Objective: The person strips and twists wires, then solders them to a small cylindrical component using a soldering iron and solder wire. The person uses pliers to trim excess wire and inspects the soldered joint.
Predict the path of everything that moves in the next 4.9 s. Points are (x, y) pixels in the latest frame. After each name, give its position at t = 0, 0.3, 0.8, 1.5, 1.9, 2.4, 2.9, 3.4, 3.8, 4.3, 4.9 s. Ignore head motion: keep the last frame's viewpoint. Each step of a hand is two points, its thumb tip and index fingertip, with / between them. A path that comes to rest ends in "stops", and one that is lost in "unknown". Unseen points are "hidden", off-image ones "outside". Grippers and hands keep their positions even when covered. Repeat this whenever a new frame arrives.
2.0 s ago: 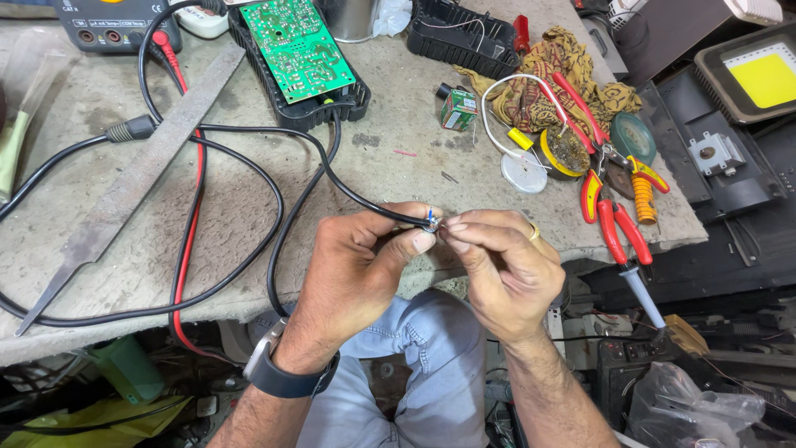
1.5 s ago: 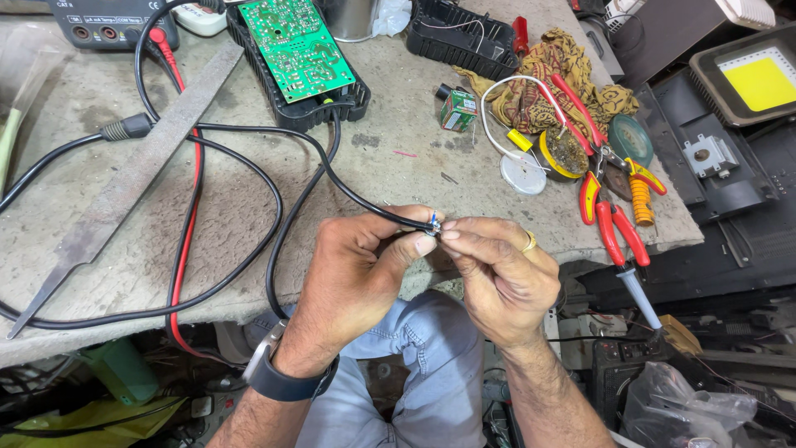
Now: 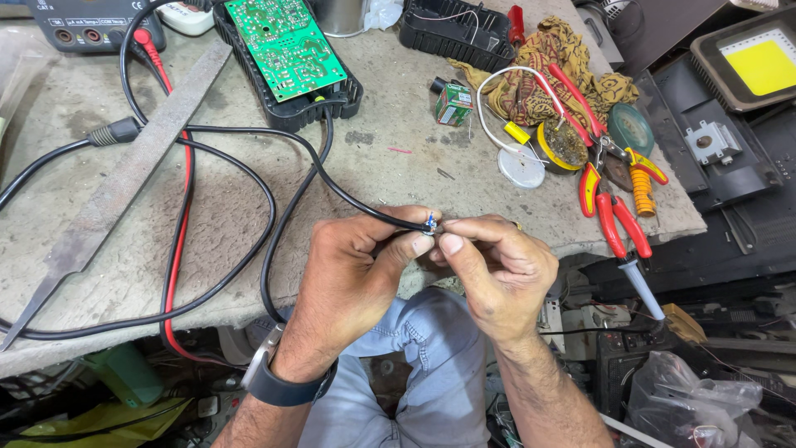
small cylindrical connector: (429, 229) (430, 230) (428, 230) (426, 222) (427, 223) (424, 225) (424, 226) (430, 224) (430, 217) (450, 210) (441, 212)
left hand: (425, 240)/(430, 218) (424, 243)/(427, 221) (423, 243)/(429, 221) (425, 231)/(436, 216) (423, 234)/(432, 220) (420, 235)/(430, 221) (421, 236)/(431, 222) (424, 240)/(432, 220) (417, 233)/(414, 215) (433, 224)/(438, 200) (427, 226)/(428, 210)
right hand: (451, 239)/(451, 229) (452, 240)/(449, 230) (465, 238)/(463, 226) (473, 222)/(480, 213) (445, 226)/(452, 217) (438, 226)/(443, 219) (448, 221)/(453, 217) (471, 209)/(476, 187) (432, 231)/(427, 198) (460, 221)/(458, 202) (450, 220)/(447, 204)

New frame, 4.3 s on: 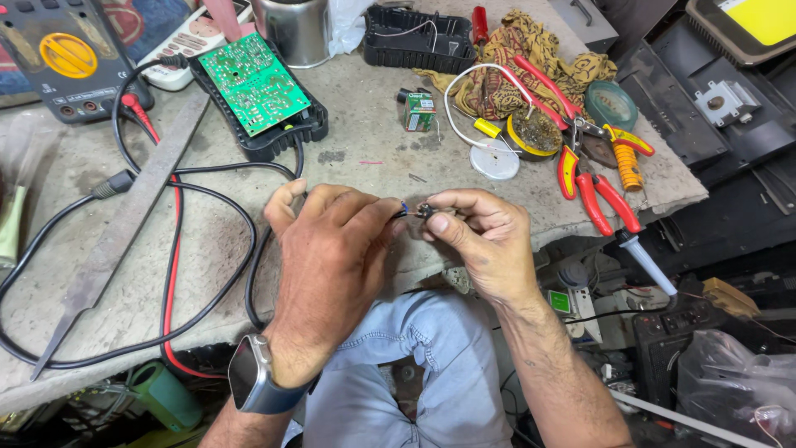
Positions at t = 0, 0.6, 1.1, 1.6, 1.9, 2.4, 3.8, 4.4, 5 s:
black cable with stripped wire ends: (279, 168) (273, 170) (276, 171) (273, 174) (271, 173) (271, 174) (263, 178) stops
left hand: (398, 226)/(398, 202) (395, 229)/(395, 214) (399, 235)/(394, 227) (401, 233)/(390, 235) (401, 234)/(390, 233) (402, 233)/(391, 230) (393, 247)/(382, 250) stops

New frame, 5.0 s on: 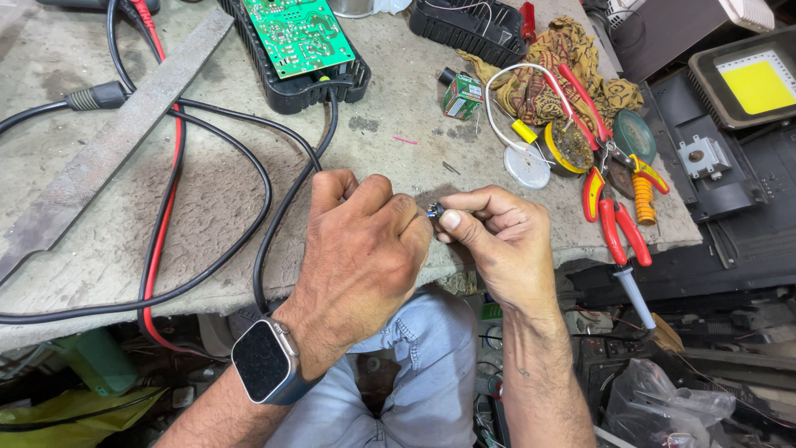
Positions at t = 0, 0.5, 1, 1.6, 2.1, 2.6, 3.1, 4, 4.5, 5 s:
small cylindrical connector: (437, 210) (437, 210) (436, 210) (435, 209) (432, 209) (436, 207) (430, 216) (430, 217) (431, 218) (415, 222)
left hand: (420, 245)/(411, 244) (420, 245)/(411, 244) (417, 246)/(412, 244) (418, 247)/(411, 243) (421, 245)/(413, 236) (415, 239)/(417, 214) (413, 240)/(424, 217) (408, 238)/(423, 211) (421, 238)/(425, 214) (404, 235)/(405, 215)

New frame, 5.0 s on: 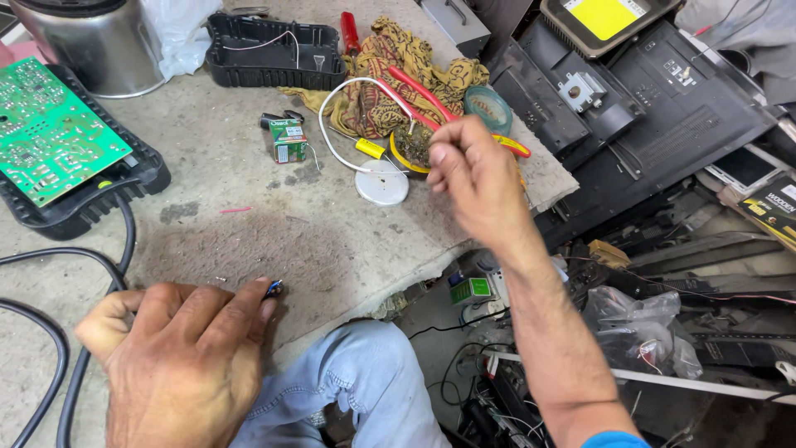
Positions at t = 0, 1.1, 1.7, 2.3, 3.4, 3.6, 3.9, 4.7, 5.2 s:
black cable with stripped wire ends: (90, 254) (99, 249) (79, 247) (70, 247) stops
small cylindrical connector: (274, 290) (276, 292) (277, 280) stops
short thin metal pin: hidden hidden hidden (317, 251) hidden hidden (300, 273) (293, 273) (291, 274)
left hand: (267, 307)/(258, 289) (267, 323)/(258, 285) (268, 299)/(270, 282) (269, 285)/(266, 281) (264, 289)/(264, 292) (263, 288)/(267, 281) (269, 287)/(265, 291) (270, 290)/(263, 299) (271, 291)/(263, 307)
right hand: (438, 146)/(433, 146) (415, 139)/(421, 112) (427, 127)/(439, 100) (336, 248)/(331, 236) (314, 276)/(304, 269) (320, 277)/(307, 267) (330, 273)/(316, 263) (316, 272)/(307, 263) (317, 278)/(304, 268)

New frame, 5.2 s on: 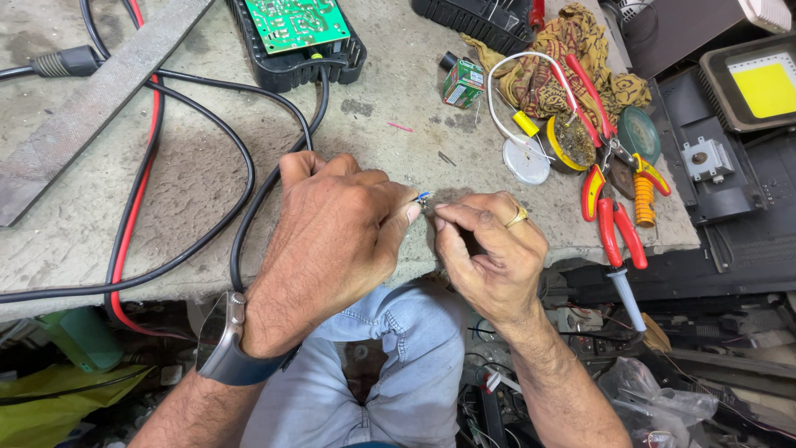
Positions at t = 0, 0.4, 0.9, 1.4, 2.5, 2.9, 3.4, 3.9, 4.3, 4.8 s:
short thin metal pin: (430, 208) (429, 209) (429, 211) (431, 218) (484, 191) stops
left hand: (416, 214)/(397, 226) (415, 211)/(410, 214) (414, 215)/(411, 212) (411, 217)/(411, 215) (407, 215)/(405, 205) (403, 213)/(402, 204) (408, 213)/(405, 206) (406, 211)/(402, 208) (405, 212)/(403, 201) (399, 215)/(397, 203)
right hand: (444, 222)/(443, 208) (441, 220)/(442, 208) (443, 222)/(445, 213) (444, 223)/(444, 212) (583, 221)/(597, 219) (638, 315)/(596, 311) (478, 121)/(494, 85) (500, 119)/(483, 109) (501, 118)/(491, 82) (647, 312)/(602, 300)

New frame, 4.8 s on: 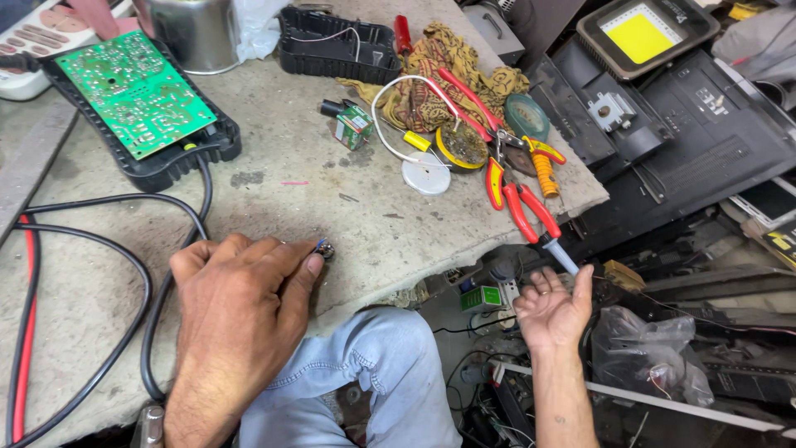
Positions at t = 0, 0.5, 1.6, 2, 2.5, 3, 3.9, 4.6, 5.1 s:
soldering iron with light blue handle: (552, 246) (654, 299) (472, 177) (471, 176) (471, 176) (469, 177) (461, 175) (456, 177) (472, 187)
right hand: (590, 269)/(550, 270) (689, 311)/(663, 322) (505, 200)/(514, 185) (504, 197)/(514, 183) (506, 197)/(515, 184) (505, 197)/(514, 183) (502, 193)/(510, 177) (499, 194)/(505, 180) (519, 197)/(521, 182)

